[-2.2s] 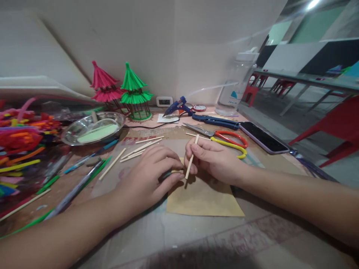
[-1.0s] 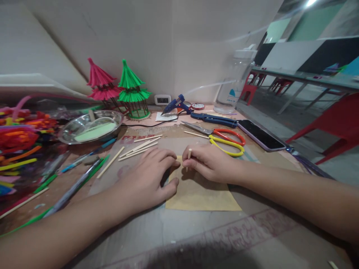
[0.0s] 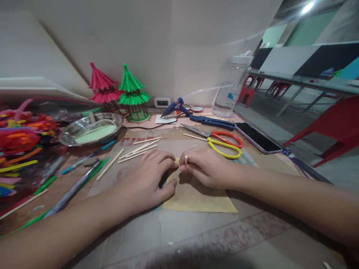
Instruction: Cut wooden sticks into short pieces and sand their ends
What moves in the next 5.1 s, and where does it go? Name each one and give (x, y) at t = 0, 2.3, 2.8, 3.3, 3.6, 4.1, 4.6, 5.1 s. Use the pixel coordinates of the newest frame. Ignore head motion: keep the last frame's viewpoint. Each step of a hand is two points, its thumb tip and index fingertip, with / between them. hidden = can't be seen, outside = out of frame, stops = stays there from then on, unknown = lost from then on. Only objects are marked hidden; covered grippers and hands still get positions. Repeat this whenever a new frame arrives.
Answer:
short wooden stick: (186, 162) (190, 138) stops
short wooden stick: hidden hidden hidden hidden (171, 173) (187, 184) (191, 155) (190, 155)
right hand: (182, 164)/(184, 170) (190, 141)/(188, 138) (190, 140)/(187, 138) (191, 140)/(188, 137) (195, 155)/(182, 152) (194, 178)/(172, 173) (185, 154)/(186, 162) (185, 155)/(186, 159)

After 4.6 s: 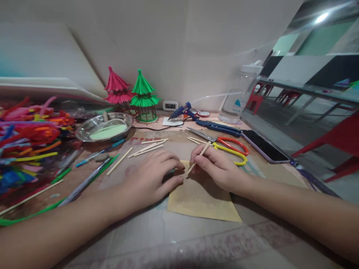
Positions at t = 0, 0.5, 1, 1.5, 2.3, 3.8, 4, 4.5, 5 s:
short wooden stick: (198, 158) (197, 158) (197, 157) (195, 161) (197, 158) (188, 163) (188, 164) (188, 165) (187, 169)
left hand: (183, 179)/(183, 173) (185, 176)/(186, 176) (181, 172)/(183, 175) (177, 175)/(179, 177) (182, 188)/(185, 170) (183, 191)/(184, 172) stops
right hand: (193, 157)/(193, 165) (193, 157)/(193, 161) (191, 157)/(194, 160) (188, 163)/(191, 165) (191, 160)/(194, 165) (181, 171)/(186, 180) (181, 172)/(186, 180) (181, 172)/(186, 182) (181, 174)/(185, 184)

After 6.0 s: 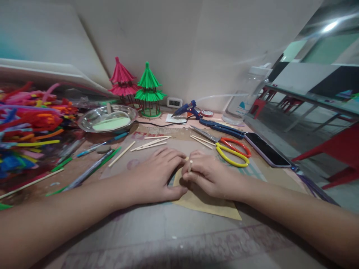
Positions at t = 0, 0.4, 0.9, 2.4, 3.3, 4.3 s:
short wooden stick: (190, 166) (192, 160) (197, 151) (194, 157) (186, 160) (195, 156)
left hand: (184, 188)/(184, 171) (184, 188)/(186, 169) (185, 170)/(187, 174) (187, 177)/(187, 178) (180, 170)/(177, 179) (183, 186)/(186, 170)
right hand: (184, 171)/(188, 182) (185, 167)/(188, 176) (196, 146)/(194, 153) (189, 155)/(189, 163) (197, 151)/(195, 150) (188, 165)/(189, 171)

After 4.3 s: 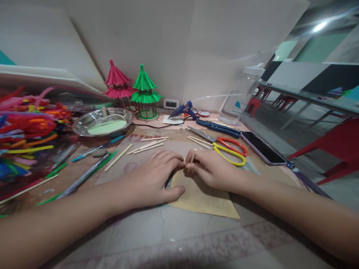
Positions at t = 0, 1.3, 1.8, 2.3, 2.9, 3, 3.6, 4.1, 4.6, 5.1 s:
short wooden stick: (192, 157) (192, 153) (190, 152) (187, 154) (189, 153) (189, 154) (196, 148) (191, 153) stops
left hand: (181, 188)/(184, 172) (186, 194)/(185, 181) (185, 193)/(185, 181) (184, 193)/(184, 180) (184, 192)/(185, 180) (184, 192)/(184, 180) (184, 184)/(186, 175) (184, 169)/(183, 171) (185, 172)/(185, 172) (180, 170)/(184, 174)
right hand: (186, 167)/(187, 172) (188, 159)/(186, 165) (186, 159)/(186, 165) (185, 161)/(184, 168) (185, 160)/(184, 166) (185, 161)/(184, 167) (188, 150)/(190, 154) (193, 149)/(189, 156) (190, 153)/(190, 157) (189, 153)/(190, 158)

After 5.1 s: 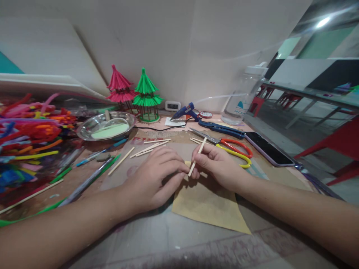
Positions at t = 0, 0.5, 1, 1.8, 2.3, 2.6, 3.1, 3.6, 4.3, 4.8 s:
short wooden stick: (197, 157) (197, 159) (198, 158) (199, 159) (198, 143) (197, 142) (197, 142) hidden hidden hidden
short wooden stick: hidden hidden hidden hidden hidden hidden (153, 152) (182, 162) (188, 182) (208, 183)
left hand: (184, 173)/(189, 178) (182, 173)/(184, 178) (180, 173)/(183, 176) (180, 173)/(179, 176) (159, 142)/(156, 149) (153, 153)/(153, 156) (153, 151)/(152, 155) (191, 163)/(188, 160) (198, 181)/(183, 184) (183, 161)/(183, 167)
right hand: (193, 156)/(194, 161) (189, 161)/(194, 163) (190, 160)/(195, 163) (188, 164)/(193, 169) (201, 146)/(198, 144) (201, 145)/(200, 144) (201, 145)/(199, 144) (200, 145)/(197, 144) (198, 186)/(180, 174) (196, 184)/(186, 183)

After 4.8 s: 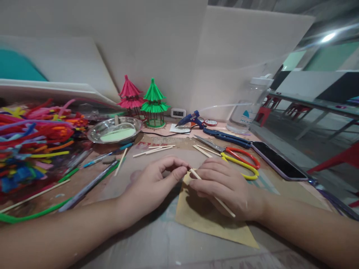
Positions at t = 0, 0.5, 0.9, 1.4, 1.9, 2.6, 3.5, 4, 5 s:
short wooden stick: (213, 193) (211, 191) (209, 191) (210, 190) (208, 191) (209, 169) (201, 166) (198, 171) (199, 166)
left hand: (187, 168)/(187, 174) (190, 170)/(188, 179) (189, 172)/(187, 177) (189, 168)/(187, 176) (189, 173)/(184, 177) (190, 195)/(192, 177) (190, 201)/(188, 185) (190, 201)/(187, 186) (190, 201)/(185, 187)
right hand: (200, 192)/(190, 190) (199, 190)/(190, 190) (197, 192)/(189, 189) (199, 195)/(195, 193) (195, 197)/(190, 193) (207, 162)/(203, 175) (194, 169)/(197, 178) (193, 171)/(194, 179) (192, 167)/(194, 178)

